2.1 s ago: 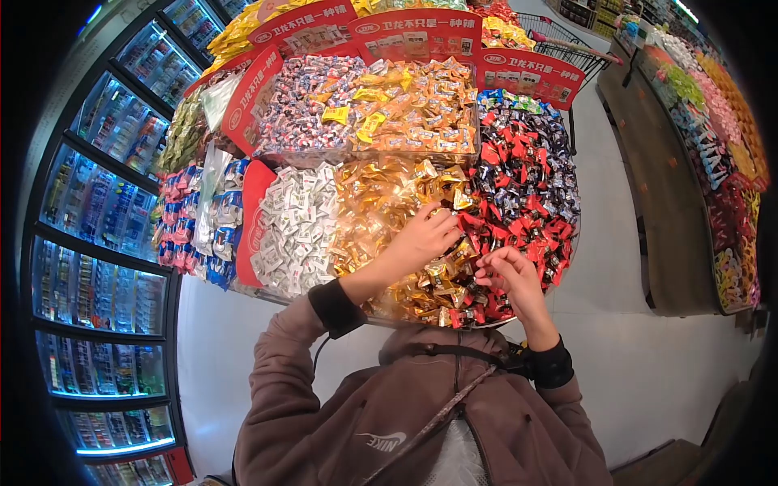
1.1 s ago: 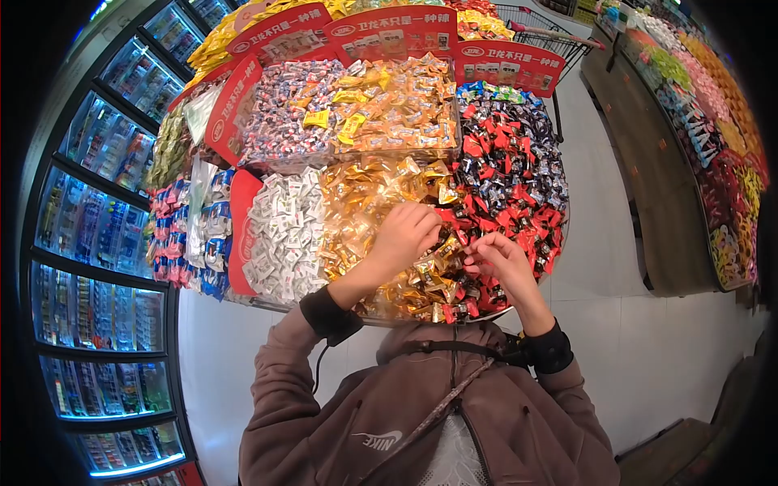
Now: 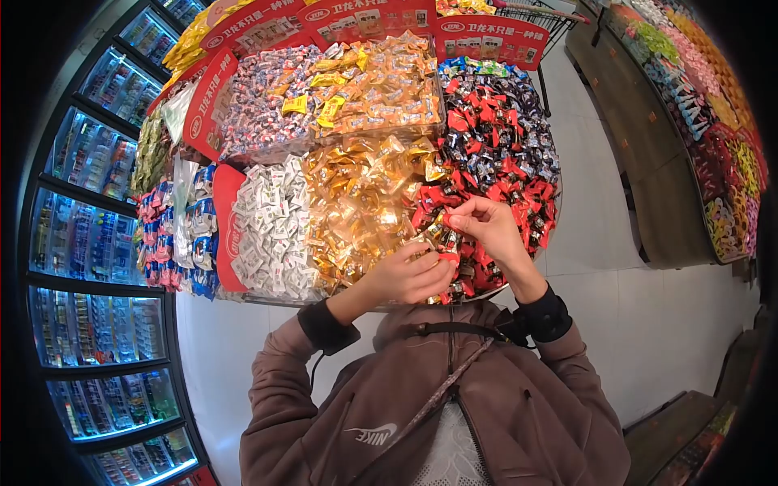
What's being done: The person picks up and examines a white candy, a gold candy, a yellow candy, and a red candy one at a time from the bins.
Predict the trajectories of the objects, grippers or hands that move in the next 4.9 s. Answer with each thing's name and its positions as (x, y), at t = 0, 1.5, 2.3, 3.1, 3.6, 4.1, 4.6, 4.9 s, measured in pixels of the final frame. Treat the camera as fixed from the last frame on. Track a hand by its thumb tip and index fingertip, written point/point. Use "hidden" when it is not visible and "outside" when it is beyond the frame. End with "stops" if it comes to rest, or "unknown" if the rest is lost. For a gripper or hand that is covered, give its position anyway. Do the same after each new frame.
red and black wrapped candy: (442, 224) (481, 204) hidden hidden hidden hidden hidden hidden
left hand: (441, 272)/(450, 269) (433, 260)/(440, 248) (373, 245)/(372, 235) (304, 246)/(301, 238) (282, 227)/(280, 216) (288, 216)/(288, 203) (288, 203)/(288, 194) (291, 202)/(292, 193)
right hand: (453, 218)/(452, 216) (493, 207)/(492, 199) (534, 194)/(535, 182) (423, 123)/(418, 114) (329, 50)/(330, 41) (328, 50)/(327, 39) (359, 54)/(362, 43) (356, 58)/(365, 47)

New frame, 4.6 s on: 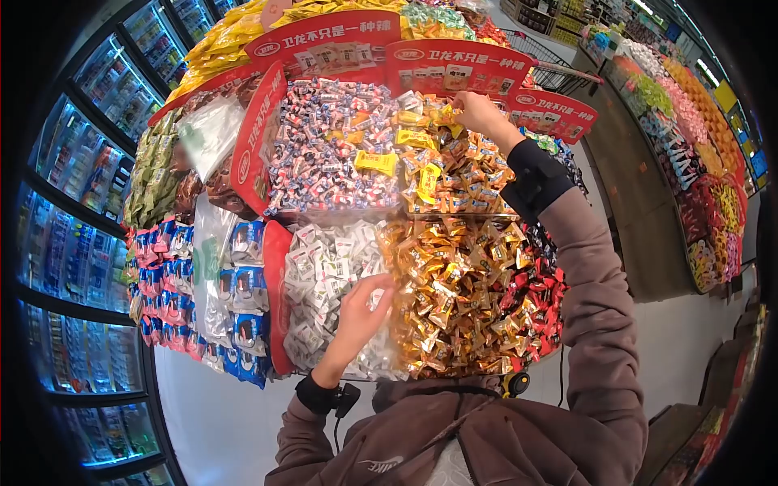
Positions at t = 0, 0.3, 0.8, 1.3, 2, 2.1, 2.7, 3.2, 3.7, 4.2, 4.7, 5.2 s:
yellow wrapped candy bar: (449, 118) (444, 113) (461, 87) (496, 138) (489, 159) (489, 160) (491, 183) (490, 183) (478, 184) (484, 188) (487, 222) (507, 247)
left hand: (390, 292)/(388, 280) (390, 289)/(390, 278) (402, 262)/(402, 245) (468, 182)/(457, 156) (474, 207)/(480, 193) (468, 207)/(478, 195) (461, 218)/(471, 216) (461, 213)/(462, 209) (463, 216)/(465, 206) (461, 215)/(459, 210) (462, 242)/(457, 240) (481, 264)/(476, 263)
right hand: (456, 118)/(456, 105) (444, 118)/(452, 108) (465, 97)/(469, 80) (506, 138)/(500, 124) (496, 162)/(500, 160) (497, 161)/(501, 162) (523, 161)/(517, 162) (529, 160)/(518, 159) (509, 169)/(507, 161) (507, 173)/(509, 161) (514, 203)/(511, 205) (538, 232)/(534, 233)

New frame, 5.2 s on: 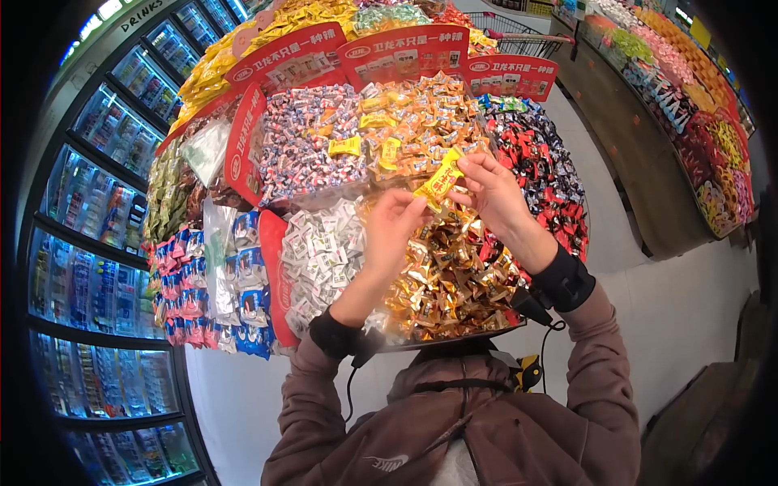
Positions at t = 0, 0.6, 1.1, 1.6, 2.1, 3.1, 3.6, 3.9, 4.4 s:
yellow wrapped candy bar: (441, 180) (571, 178) (638, 181) (605, 145) (604, 112) (570, 31) (516, 7) (502, 9) outside
left hand: (420, 199)/(418, 200) (551, 190)/(546, 190) (634, 193)/(626, 183) (603, 152)/(597, 150) (607, 115)/(599, 115) (572, 28)/(567, 30) (519, 6)/(512, 5) (508, 8)/(500, 8) (476, 5)/(469, 5)
right hand: (465, 159)/(465, 163) (593, 167)/(589, 168) (649, 170)/(647, 171) (614, 132)/(610, 133) (608, 98)/(605, 100) (572, 24)/(567, 24) (529, 14)/(522, 12) (513, 12)/(505, 9) outside

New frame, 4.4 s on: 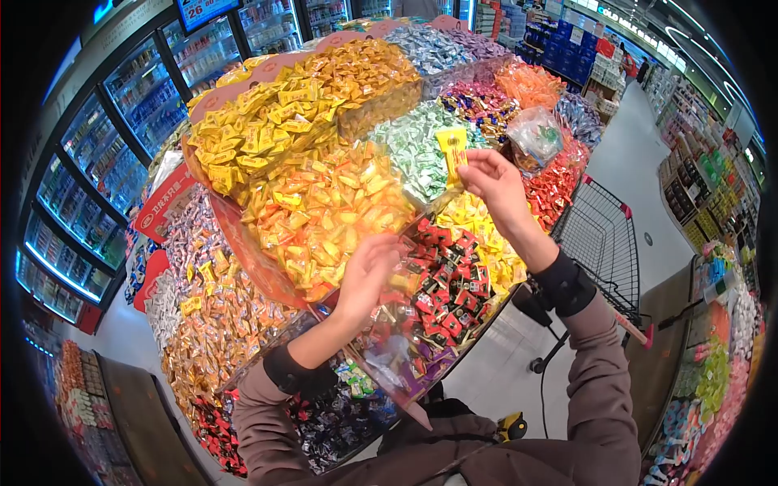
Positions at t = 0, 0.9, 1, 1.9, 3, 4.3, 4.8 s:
yellow wrapped candy bar: (453, 156) (298, 107) (301, 108) (327, 111) hidden hidden hidden
left hand: (394, 252)/(396, 239) (349, 253)/(353, 240) (349, 254)/(353, 242) (328, 320)/(329, 307) (322, 325)/(323, 313) (303, 362)/(305, 354) (292, 369)/(296, 362)
right hand: (461, 169)/(462, 158) (307, 110)/(311, 106) (311, 111)/(311, 108) (342, 98)/(343, 95) (324, 126)/(322, 124) (371, 210)/(369, 181) (431, 452)/(424, 438)

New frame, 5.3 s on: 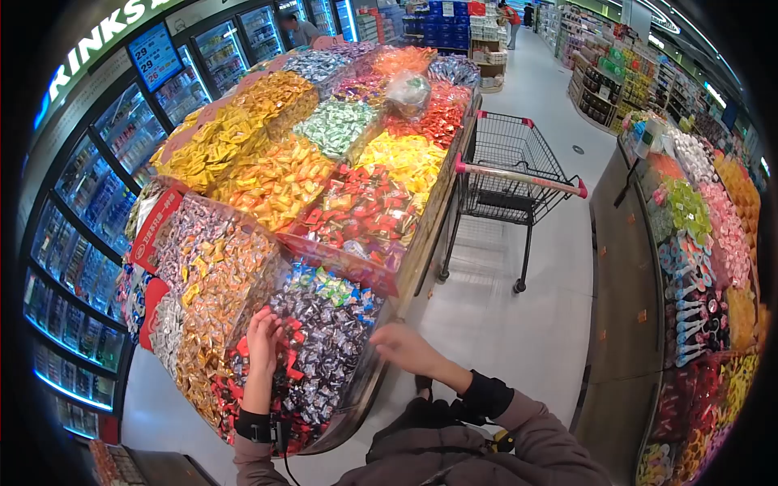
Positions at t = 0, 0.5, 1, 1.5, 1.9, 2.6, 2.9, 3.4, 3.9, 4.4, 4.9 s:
yellow wrapped candy bar: (201, 264) (201, 264) (201, 264) (201, 264) (201, 264) (201, 264) (201, 264) (187, 262) (175, 343) (170, 374) (183, 373)
left hand: (266, 316)/(268, 310) (249, 357)/(250, 350) (233, 383)/(232, 377) (212, 398)/(210, 393) (200, 407)/(198, 401) (165, 305)/(164, 301) (171, 279)/(171, 272) (167, 280)/(164, 273) (150, 355)/(144, 342) (151, 381)/(136, 373) (160, 390)/(150, 372)
right hand: (380, 349)/(373, 341) (344, 397)/(341, 388) (297, 431)/(297, 426) (282, 461)/(281, 456) (272, 477)/(271, 471) (220, 418)/(222, 413) (211, 409)/(213, 405) (212, 413)/(214, 408) (176, 387)/(177, 383) (151, 380)/(154, 377) (160, 375)/(163, 376)

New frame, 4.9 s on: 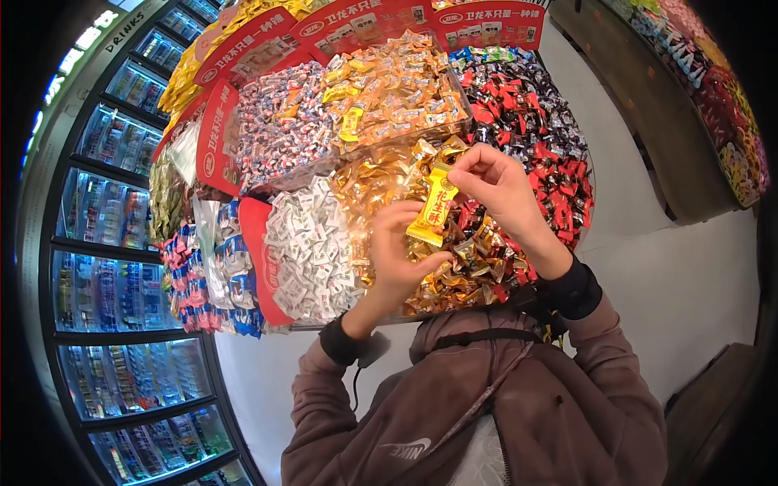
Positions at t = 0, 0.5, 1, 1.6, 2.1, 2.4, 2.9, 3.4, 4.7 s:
yellow wrapped candy bar: (434, 207) (440, 199) (440, 199) (441, 201) (444, 201) (462, 204) (550, 205) (658, 183) (600, 32)
left hand: (446, 241)/(411, 212) (420, 225)/(418, 222) (420, 226)/(417, 222) (418, 227)/(416, 224) (425, 229)/(418, 217) (452, 244)/(432, 210) (522, 225)/(528, 215) (648, 189)/(642, 181) (609, 41)/(612, 32)
right hand: (453, 175)/(455, 176) (458, 169)/(458, 172) (458, 168)/(457, 171) (458, 168)/(457, 172) (465, 171)/(468, 176) (488, 179)/(488, 182) (575, 181)/(571, 191) (673, 184)/(671, 177) (605, 28)/(594, 26)

